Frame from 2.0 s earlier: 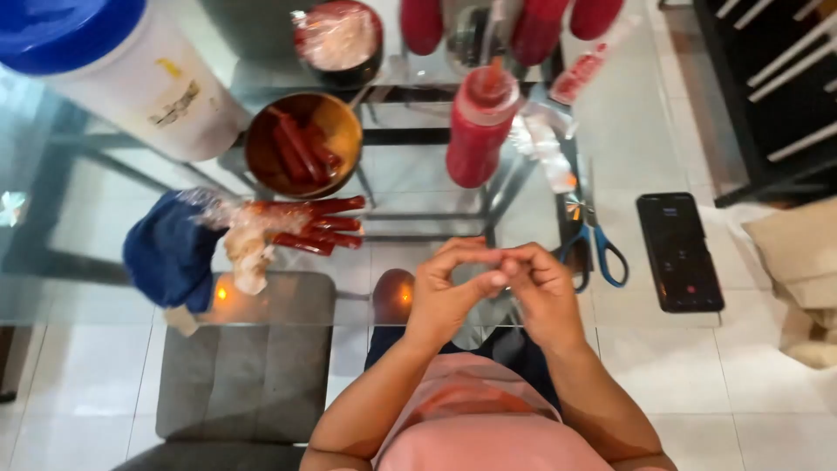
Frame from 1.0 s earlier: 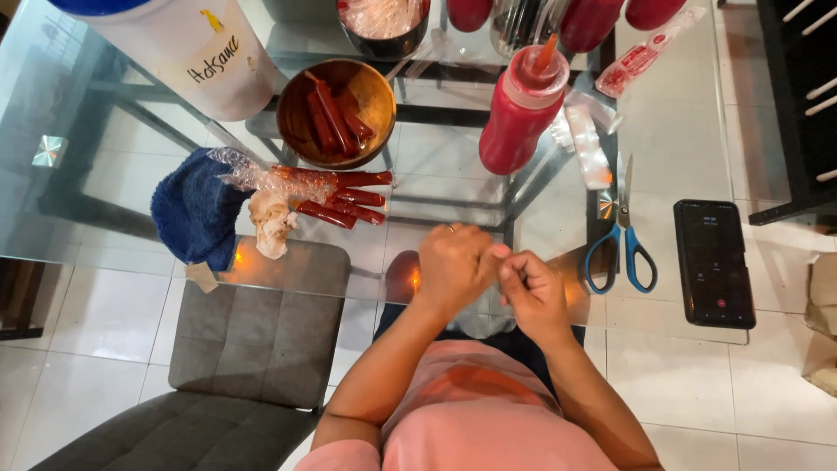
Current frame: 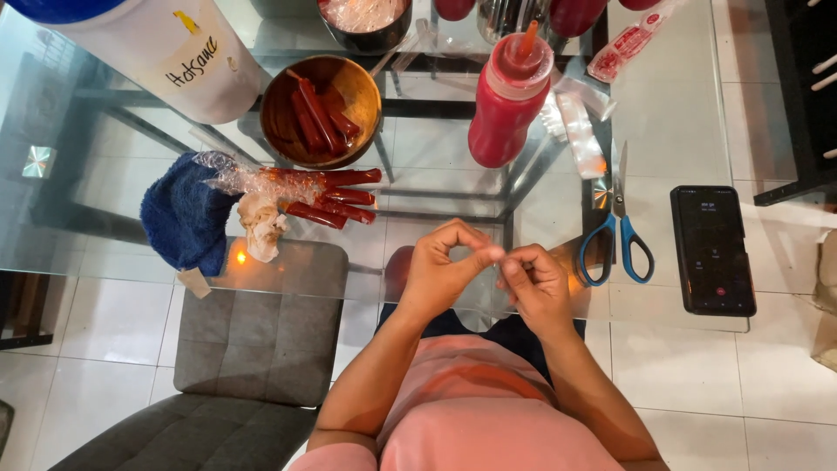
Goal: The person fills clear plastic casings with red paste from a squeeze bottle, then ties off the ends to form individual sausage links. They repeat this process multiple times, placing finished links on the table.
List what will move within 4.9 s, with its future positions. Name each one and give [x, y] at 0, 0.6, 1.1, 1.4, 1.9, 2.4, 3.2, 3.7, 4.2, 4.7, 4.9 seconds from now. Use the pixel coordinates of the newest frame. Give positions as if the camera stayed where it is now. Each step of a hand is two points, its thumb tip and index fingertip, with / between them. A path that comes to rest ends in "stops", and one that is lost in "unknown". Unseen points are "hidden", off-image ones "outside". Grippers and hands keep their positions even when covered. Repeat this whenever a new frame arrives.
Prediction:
clear plastic casing: [501, 267] [503, 265] [492, 257] [498, 248] [490, 266] [498, 268] [482, 127] outside outside outside [496, 20]
left hand: [502, 254]/[488, 253] [499, 252]/[504, 246] [492, 238]/[471, 253] [500, 249]/[494, 227] [492, 253]/[457, 264] [442, 257]/[478, 249] [413, 17]/outside outside outside [525, 28]/[514, 7] [532, 51]/[529, 39]
right hand: [510, 261]/[504, 264] [505, 261]/[504, 263] [499, 267]/[500, 269] [505, 263]/[506, 264] [505, 265]/[504, 266] [508, 261]/[505, 263] outside outside outside/[821, 190] outside outside

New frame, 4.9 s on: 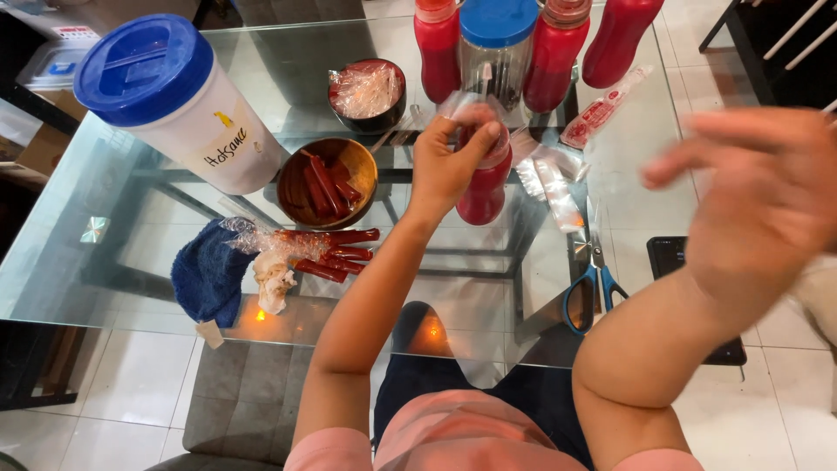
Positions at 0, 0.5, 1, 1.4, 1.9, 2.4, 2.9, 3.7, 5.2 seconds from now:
clear plastic casing: [466, 107] [472, 110] [463, 103] [454, 104] [451, 104] [479, 126] [503, 93] [486, 131] [496, 125]
left hand: [497, 129]/[494, 119] [493, 125]/[492, 121] [489, 128]/[491, 116] [490, 125]/[494, 104] [486, 131]/[492, 122] [484, 146]/[490, 115] [494, 131]/[492, 128] [500, 142]/[496, 120] [490, 135]/[492, 132]
right hand: [734, 168]/[714, 119] [478, 147]/[468, 93] [517, 112]/[503, 70] [510, 137]/[506, 56] [488, 114]/[469, 88] [478, 150]/[481, 69] [538, 69]/[526, 80] [475, 147]/[475, 93] [484, 140]/[490, 70]

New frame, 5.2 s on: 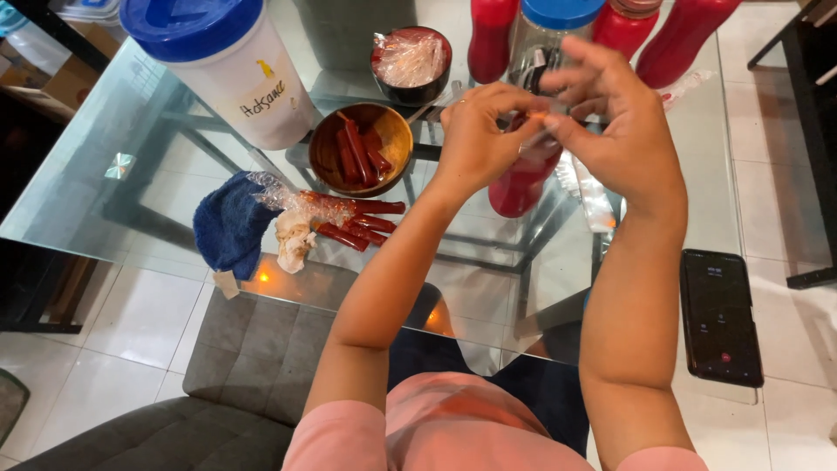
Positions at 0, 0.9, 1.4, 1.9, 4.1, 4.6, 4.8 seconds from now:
clear plastic casing: [556, 105] [553, 102] [550, 110] [559, 101] hidden hidden [496, 102]
left hand: [546, 115]/[548, 113] [558, 118]/[539, 87] [558, 118]/[554, 113] [550, 112]/[554, 100] unknown
right hand: [543, 118]/[564, 43] [560, 100]/[588, 29] [550, 111]/[581, 33] [575, 80]/[568, 55] unknown

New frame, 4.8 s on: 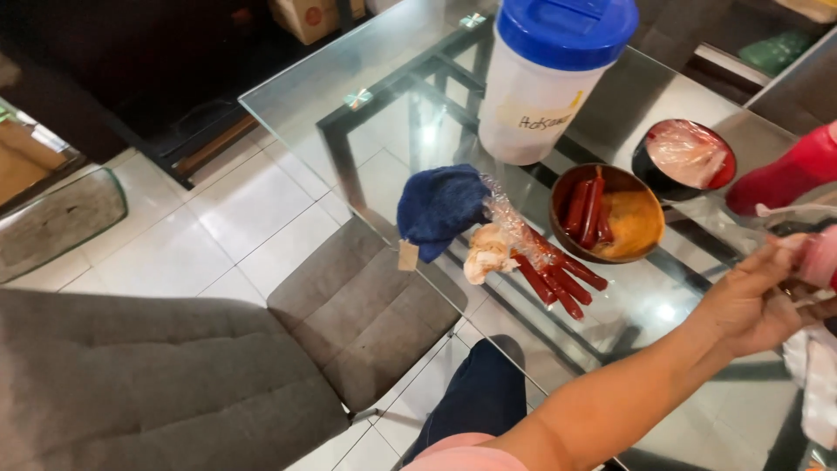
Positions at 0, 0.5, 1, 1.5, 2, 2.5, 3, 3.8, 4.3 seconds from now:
clear plastic casing: [774, 233] [755, 236] [752, 234] [755, 242] [754, 241] [753, 238] [752, 241] [753, 245] [748, 250]
left hand: [790, 251]/[807, 235] [792, 254]/[805, 242] [798, 253]/[812, 240] [791, 250]/[809, 236] [790, 245]/[809, 232] [780, 242]/[789, 227] [793, 248]/[805, 232] stops

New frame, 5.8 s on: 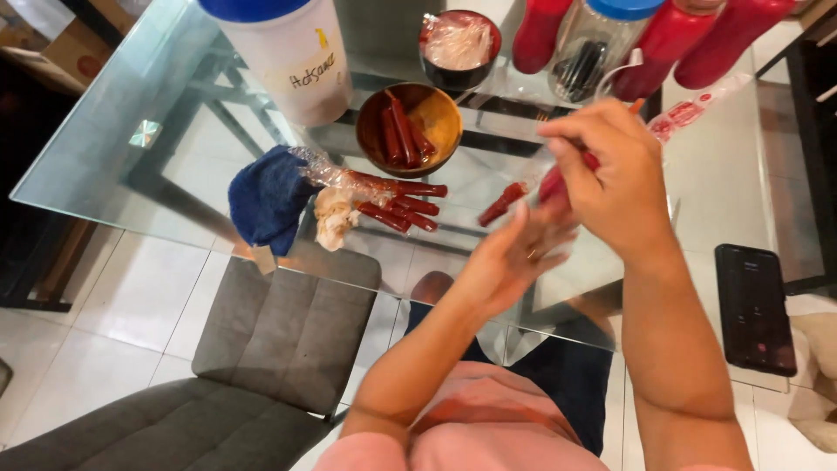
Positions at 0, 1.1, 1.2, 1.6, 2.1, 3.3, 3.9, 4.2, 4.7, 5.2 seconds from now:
clear plastic casing: [521, 187] [604, 180] [611, 181] [608, 184] [599, 170] [592, 184] [600, 202] [615, 188] [624, 189] [648, 183]
left hand: [519, 199]/[557, 211] [591, 202]/[602, 210] [596, 203]/[607, 209] [595, 197]/[603, 204] [575, 186]/[586, 190] [509, 178]/[529, 155] [587, 201]/[591, 207] [602, 202]/[610, 205] [606, 211]/[616, 212] [634, 196]/[646, 202]
right hand: [546, 135]/[539, 131] [644, 84]/[647, 79] [660, 79]/[664, 75] [675, 73]/[698, 60] [664, 89]/[682, 69] [595, 131]/[598, 136] [616, 108]/[617, 123] [651, 85]/[646, 100] [685, 69]/[680, 88] [701, 86]/[690, 98]

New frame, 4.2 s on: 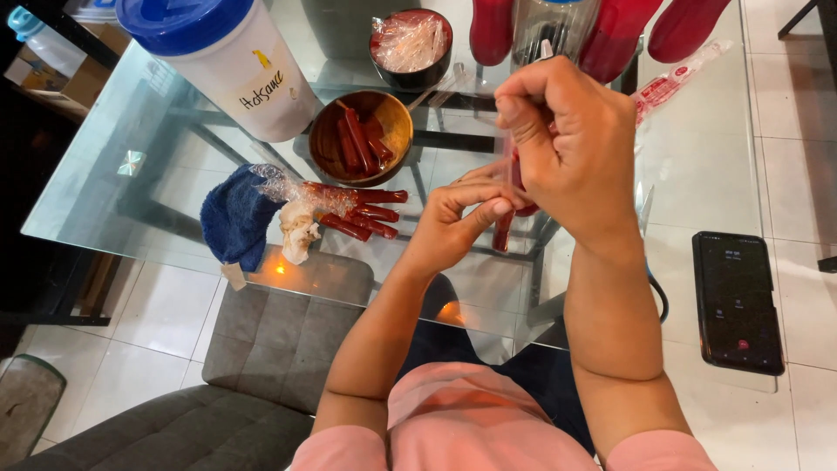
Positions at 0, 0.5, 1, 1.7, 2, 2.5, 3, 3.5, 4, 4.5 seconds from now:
clear plastic casing: [507, 194] [516, 194] [528, 188] [546, 194] [546, 193] [546, 201] [558, 186] [561, 197] [423, 232] [311, 233]
plastic casing filled with red paste: [368, 195] [368, 195] [368, 195] [368, 195] [368, 195] [368, 195] [368, 195] [368, 195] [368, 195] [345, 191]
left hand: [509, 206]/[524, 207] [516, 215]/[530, 214] [527, 200]/[547, 204] [540, 215]/[555, 230] [539, 217]/[554, 231] [543, 225]/[562, 228] [553, 208]/[566, 220] [552, 221]/[567, 230] [422, 218]/[437, 221] [302, 223]/[311, 217]
right hand: [503, 89]/[509, 103] [533, 70]/[538, 89] [541, 88]/[542, 99] [596, 59]/[592, 76] [602, 57]/[599, 75] [570, 76]/[571, 90] [612, 64]/[611, 79] [642, 48]/[636, 67] [456, 183]/[436, 125] [389, 208]/[386, 200]

